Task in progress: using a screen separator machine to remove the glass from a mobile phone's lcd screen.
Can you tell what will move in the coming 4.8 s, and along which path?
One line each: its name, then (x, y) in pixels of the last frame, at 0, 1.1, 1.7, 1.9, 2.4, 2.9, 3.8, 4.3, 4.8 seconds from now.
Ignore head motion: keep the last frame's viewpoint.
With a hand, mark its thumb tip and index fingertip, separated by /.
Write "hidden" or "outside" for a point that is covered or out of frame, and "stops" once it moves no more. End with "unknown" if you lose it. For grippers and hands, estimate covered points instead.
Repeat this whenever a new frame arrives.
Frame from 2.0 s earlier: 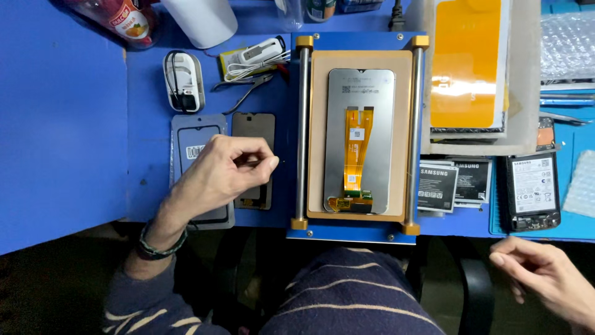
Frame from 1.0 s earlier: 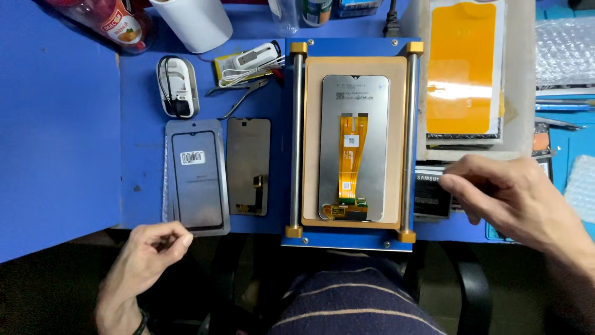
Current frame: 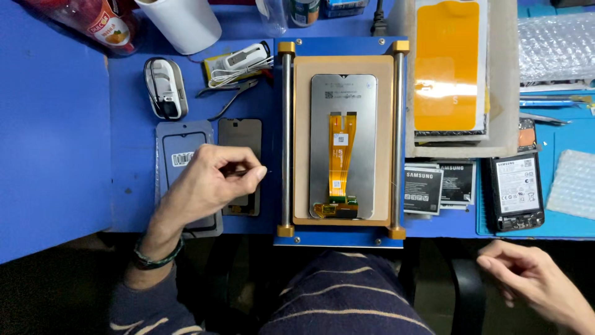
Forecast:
thin cutting wire: (377, 189) (314, 182) (315, 189) (347, 190) (381, 194) (319, 193) (338, 200) (377, 200) (318, 198)
left hand: (277, 166)/(265, 183) (182, 258)/(176, 275) (208, 207)/(198, 225) (246, 183)/(232, 201) (261, 194)/(250, 210) (192, 262)/(182, 279) (229, 198)/(216, 214) (257, 193)/(246, 209) (186, 236)/(180, 253)
right hand: (495, 274)/(493, 284) (427, 165)/(433, 179) (457, 240)/(459, 252) (481, 261)/(481, 272) (510, 250)/(507, 258) (435, 177)/(440, 190) (462, 248)/(462, 260) (487, 248)/(482, 253) (432, 192)/(432, 201)

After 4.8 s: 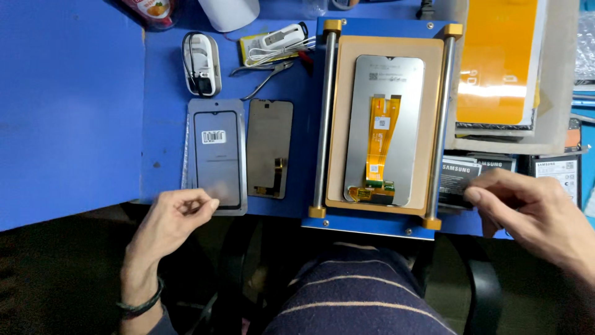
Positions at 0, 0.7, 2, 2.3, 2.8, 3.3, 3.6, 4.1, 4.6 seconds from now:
thin cutting wire: (340, 184) (346, 187) (340, 186) (321, 188) (342, 189) (394, 196) (405, 198) (342, 193) (322, 195)
left hand: (206, 212)/(198, 229) (246, 175)/(231, 189) (203, 228)/(196, 243) (194, 228)/(183, 245) (236, 190)/(220, 206) (289, 170)/(275, 185) (272, 188)/(264, 201) (208, 228)/(202, 243) (198, 217)/(188, 234)
right hand: (461, 185)/(459, 195) (478, 238)/(476, 245) (463, 191)/(461, 196) (451, 196)/(448, 202) (478, 245)/(478, 254) (505, 279)/(497, 286) (522, 259)/(516, 267) (467, 185)/(467, 192) (462, 211)/(457, 215)

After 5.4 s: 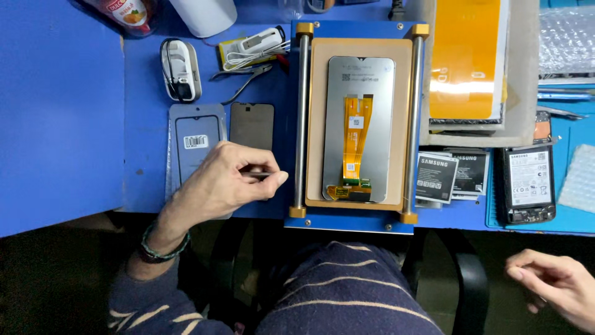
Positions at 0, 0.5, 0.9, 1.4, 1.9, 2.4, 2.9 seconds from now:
thin cutting wire: (398, 197) (354, 194) (306, 197) (346, 197) (387, 201) (360, 185) (380, 170)
left hand: (282, 181)/(267, 194) (211, 224)/(203, 240) (178, 227)/(173, 244) (235, 188)/(219, 206) (258, 179)/(247, 194) (202, 173)/(201, 186) (229, 174)/(223, 187)
right hand: (516, 269)/(508, 273) (470, 200)/(471, 207) (436, 190)/(437, 198) (476, 247)/(474, 256) (516, 235)/(511, 242) (504, 166)/(505, 175) (539, 122)/(535, 132)

